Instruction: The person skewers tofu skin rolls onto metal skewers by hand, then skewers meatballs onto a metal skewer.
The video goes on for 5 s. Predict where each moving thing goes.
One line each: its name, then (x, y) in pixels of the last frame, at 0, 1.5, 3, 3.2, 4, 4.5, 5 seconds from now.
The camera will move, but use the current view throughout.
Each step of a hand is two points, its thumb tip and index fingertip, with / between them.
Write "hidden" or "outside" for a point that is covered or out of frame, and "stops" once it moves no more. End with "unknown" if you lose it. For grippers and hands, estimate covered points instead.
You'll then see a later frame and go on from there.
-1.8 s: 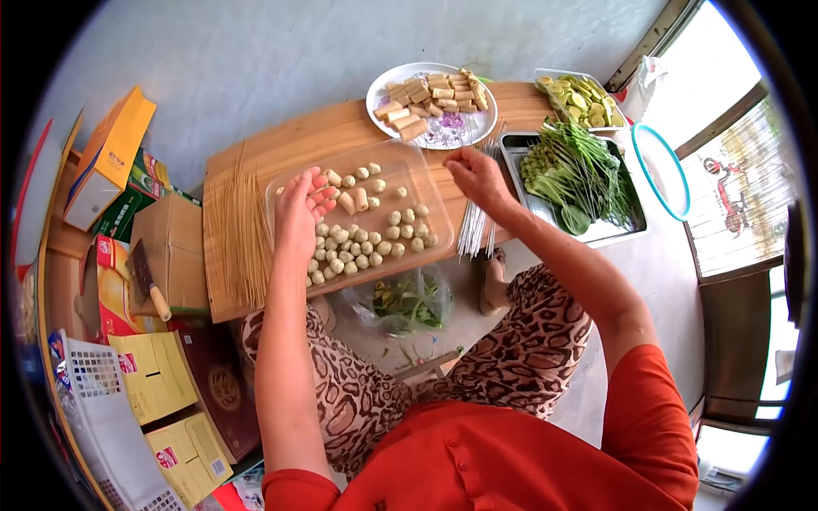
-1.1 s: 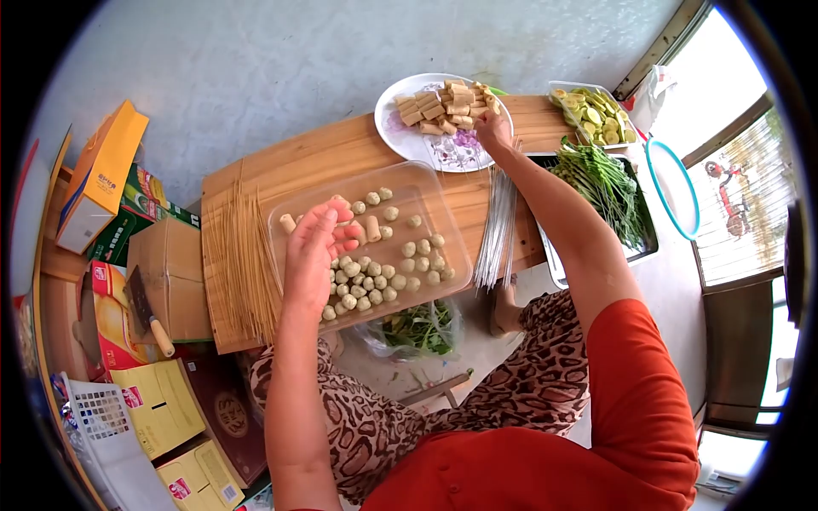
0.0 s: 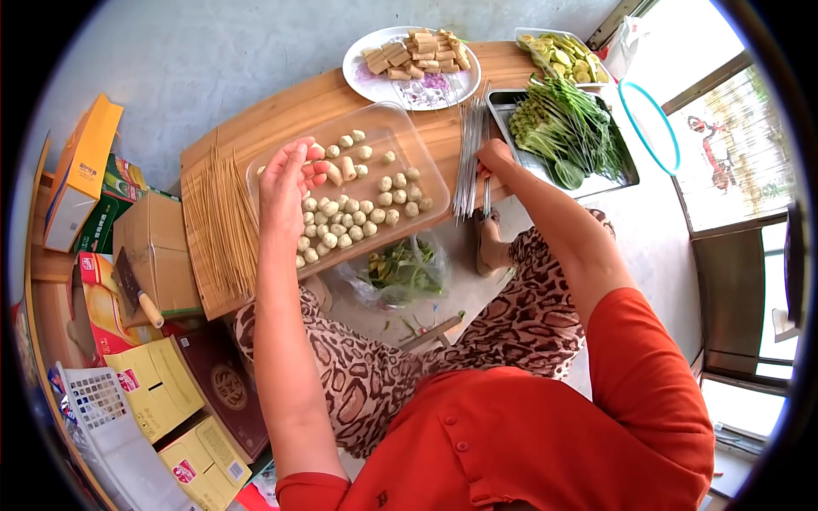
thin metal skewer: (487, 172) (438, 185) (389, 193) (390, 194) (391, 197) (391, 197) (402, 185)
tofu skin roll: hidden hidden (310, 161) (311, 162) (320, 160) (345, 164) (375, 157)
tofu skin roll: (348, 169) (348, 169) (348, 169) (348, 169) (348, 169) (338, 181) (331, 190)
left hand: (300, 147)/(312, 142) (358, 166)/(353, 160) (301, 159)/(308, 158) (301, 159)/(307, 158) (313, 161)/(315, 159) (336, 164)/(337, 156) (320, 179)/(323, 173)
right hand: (481, 156)/(478, 164) (426, 137)/(427, 143) (404, 202)/(405, 211) (403, 202)/(404, 211) (402, 203)/(403, 210) (399, 199)/(400, 205) (403, 182)/(405, 189)

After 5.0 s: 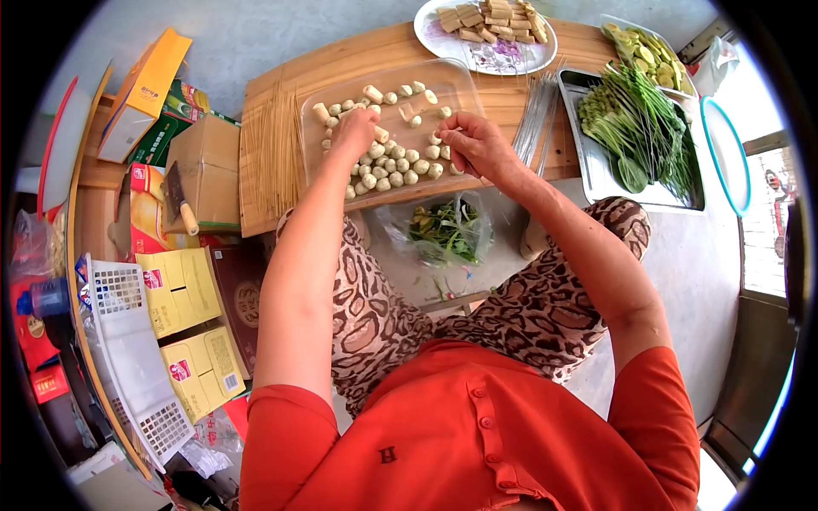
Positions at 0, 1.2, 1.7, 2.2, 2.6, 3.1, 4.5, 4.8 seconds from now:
tofu skin roll: (417, 105) (416, 124) (416, 125) (416, 125) (416, 121) (425, 118) (424, 113) (417, 126)
tofu skin roll: (378, 133) (381, 99) (383, 98) (390, 100) (399, 105) (412, 109) (412, 103) (403, 117)
left hand: (371, 122)/(376, 116) (372, 96)/(379, 98) (373, 97)/(378, 100) (379, 99)/(384, 101) (390, 103)/(395, 103) (406, 105)/(412, 106) (352, 85)/(356, 84) (352, 95)/(355, 96)
right hand: (441, 133)/(443, 141) (446, 150)/(446, 157) (446, 150)/(447, 157) (445, 151)/(445, 158) (443, 147)/(444, 155) (440, 140)/(441, 147) (445, 133)/(448, 143) (437, 146)/(440, 152)

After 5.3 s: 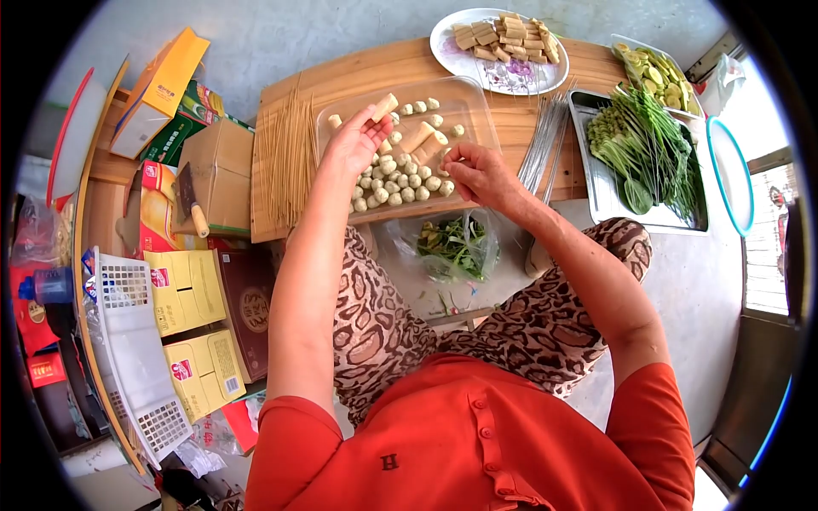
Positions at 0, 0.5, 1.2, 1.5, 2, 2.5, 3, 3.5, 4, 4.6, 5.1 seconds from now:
tofu skin roll: (429, 147) (429, 146) (428, 143) (430, 140) (445, 139) (445, 142) (444, 145) (441, 151) stops
tofu skin roll: (417, 137) (416, 136) (416, 132) (419, 129) (435, 129) (434, 131) (432, 134) (428, 142) stops
tofu skin roll: (383, 107) (386, 109) (399, 113) (410, 117) (426, 117) (425, 120) (423, 122) (419, 131) stops
tofu skin roll: (385, 147) (385, 147) (385, 147) (385, 147) (385, 147) (390, 146) (401, 122) (389, 112) (389, 112) (396, 113) (408, 118)
left hand: (371, 106)/(378, 109) (376, 108)/(381, 110) (390, 112)/(393, 112) (402, 114)/(411, 113) (371, 115)/(371, 110) (393, 151)/(390, 141) (394, 122)/(392, 119) (377, 108)/(381, 108) (379, 109)/(381, 108) (385, 110)/(386, 107) (399, 115)/(398, 107)
right hand: (449, 168)/(451, 175) (449, 167)/(451, 175) (448, 163)/(449, 171) (448, 159)/(449, 166) (454, 151)/(455, 157) (455, 153)/(456, 161) (456, 156)/(456, 163) (455, 162)/(456, 170) stops

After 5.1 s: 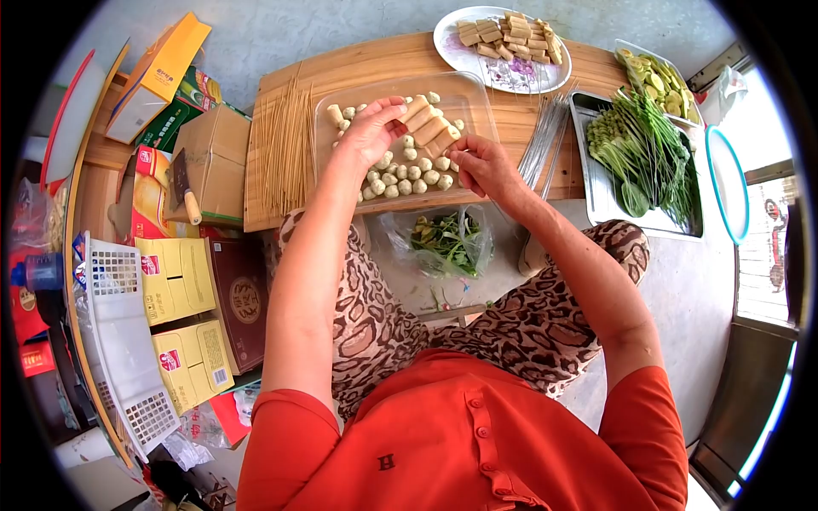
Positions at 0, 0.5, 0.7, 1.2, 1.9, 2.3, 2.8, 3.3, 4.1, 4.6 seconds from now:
thin metal skewer: (450, 153) (445, 152) (443, 150) (448, 147) (511, 60) (500, 49) (499, 54) (499, 54) hidden hidden
thin metal skewer: hidden hidden hidden hidden hidden hidden hidden (550, 173) (523, 134) (472, 143)
tofu skin roll: (441, 141) (424, 127) (415, 122) (419, 121) (498, 39) (495, 30) (493, 37) stops
tofu skin roll: (431, 129) (411, 118) (402, 113) (408, 110) (492, 30) (493, 24) (490, 30) stops
tofu skin roll: (421, 118) (399, 108) (391, 103) (397, 102) (488, 22) stops
tofu skin roll: (413, 109) (390, 99) (381, 96) (388, 94) (485, 16) stops
left hand: (401, 106)/(401, 99) (378, 97)/(374, 91) (372, 96)/(367, 90) (359, 94)/(360, 95) (367, 86)/(372, 82) (370, 85)/(379, 81) (361, 91)/(368, 88) (366, 94)/(374, 90) (327, 107)/(330, 104) (337, 137)/(337, 134)
right hand: (453, 154)/(452, 162) (454, 162)/(453, 167) (457, 161)/(455, 165) (462, 156)/(459, 160) (514, 66)/(513, 69) (502, 46)/(500, 47) (538, 85)/(540, 92) (546, 149)/(547, 158) (521, 111)/(523, 116) (472, 136)/(473, 142)

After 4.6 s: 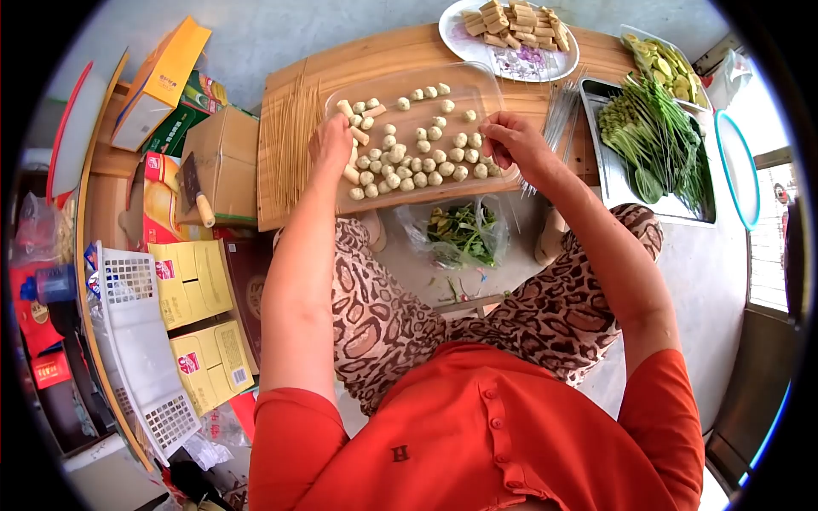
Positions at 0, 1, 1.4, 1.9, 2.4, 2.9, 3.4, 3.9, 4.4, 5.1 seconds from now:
thin metal skewer: (484, 133) (459, 134) (447, 152) (451, 153) (449, 152) (450, 153) (450, 151) (456, 144) (457, 149) (462, 148)
tofu skin roll: (358, 134) (375, 90) (381, 100) (387, 96) (389, 99) (390, 101) (404, 108) (430, 117) (431, 125) (435, 124)
left hand: (347, 132)/(347, 129) (372, 90)/(373, 93) (371, 102)/(375, 104) (377, 99)/(382, 102) unknown
right hand: (484, 125)/(485, 132) (461, 136)/(464, 144) (453, 152)/(456, 161) (456, 150)/(458, 159) (455, 149)/(457, 160) (456, 151)/(456, 160) (454, 149)/(455, 159) (459, 141)/(461, 151) (461, 147)/(464, 158) (466, 149)/(468, 158)

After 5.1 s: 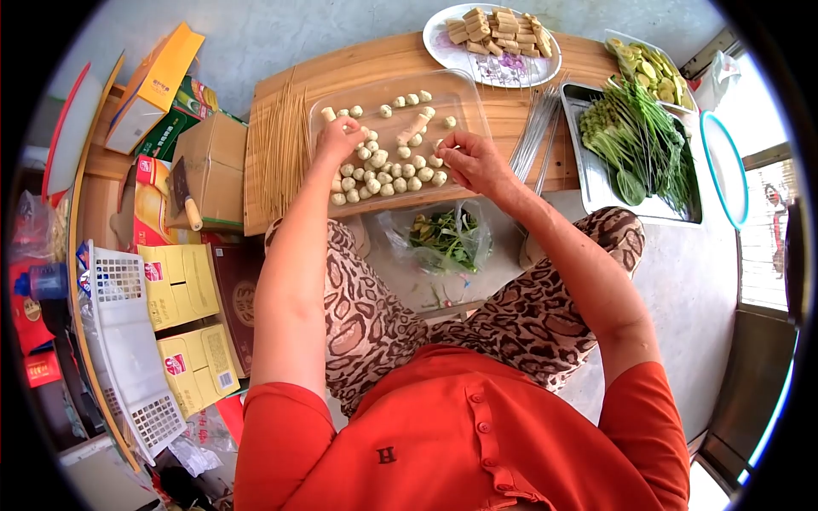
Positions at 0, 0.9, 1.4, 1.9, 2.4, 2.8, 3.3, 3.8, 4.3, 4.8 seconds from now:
thin metal skewer: (437, 152) (434, 157) (433, 158) (432, 157) (429, 154) (432, 150) (435, 154) (420, 165) stops
tofu skin roll: (412, 129) (411, 135) (410, 137) (410, 135) (408, 131) (415, 130) (416, 134) (401, 148) stops
tofu skin roll: (357, 130) (380, 113) (380, 113) (381, 112) (394, 118) (403, 123) (405, 128) (389, 143) (389, 137) (389, 135)
tofu skin roll: hidden hidden hidden hidden hidden hidden (329, 174) (350, 125) (363, 116) (363, 115)
left hand: (362, 133)/(357, 131) (370, 111)/(375, 110) (372, 112)/(375, 109) (373, 112)/(374, 109) (387, 118)/(385, 111) (374, 119)/(372, 114) (335, 179)/(332, 174) (341, 127)/(345, 122) (352, 117)/(357, 114) (353, 117)/(357, 115)
right hand: (441, 153)/(444, 162) (437, 158)/(440, 165) (437, 159)/(442, 166) (437, 158)/(441, 165) (432, 156)/(436, 161) (433, 151)/(434, 158) (437, 154)/(440, 163) (425, 165)/(429, 172) stops

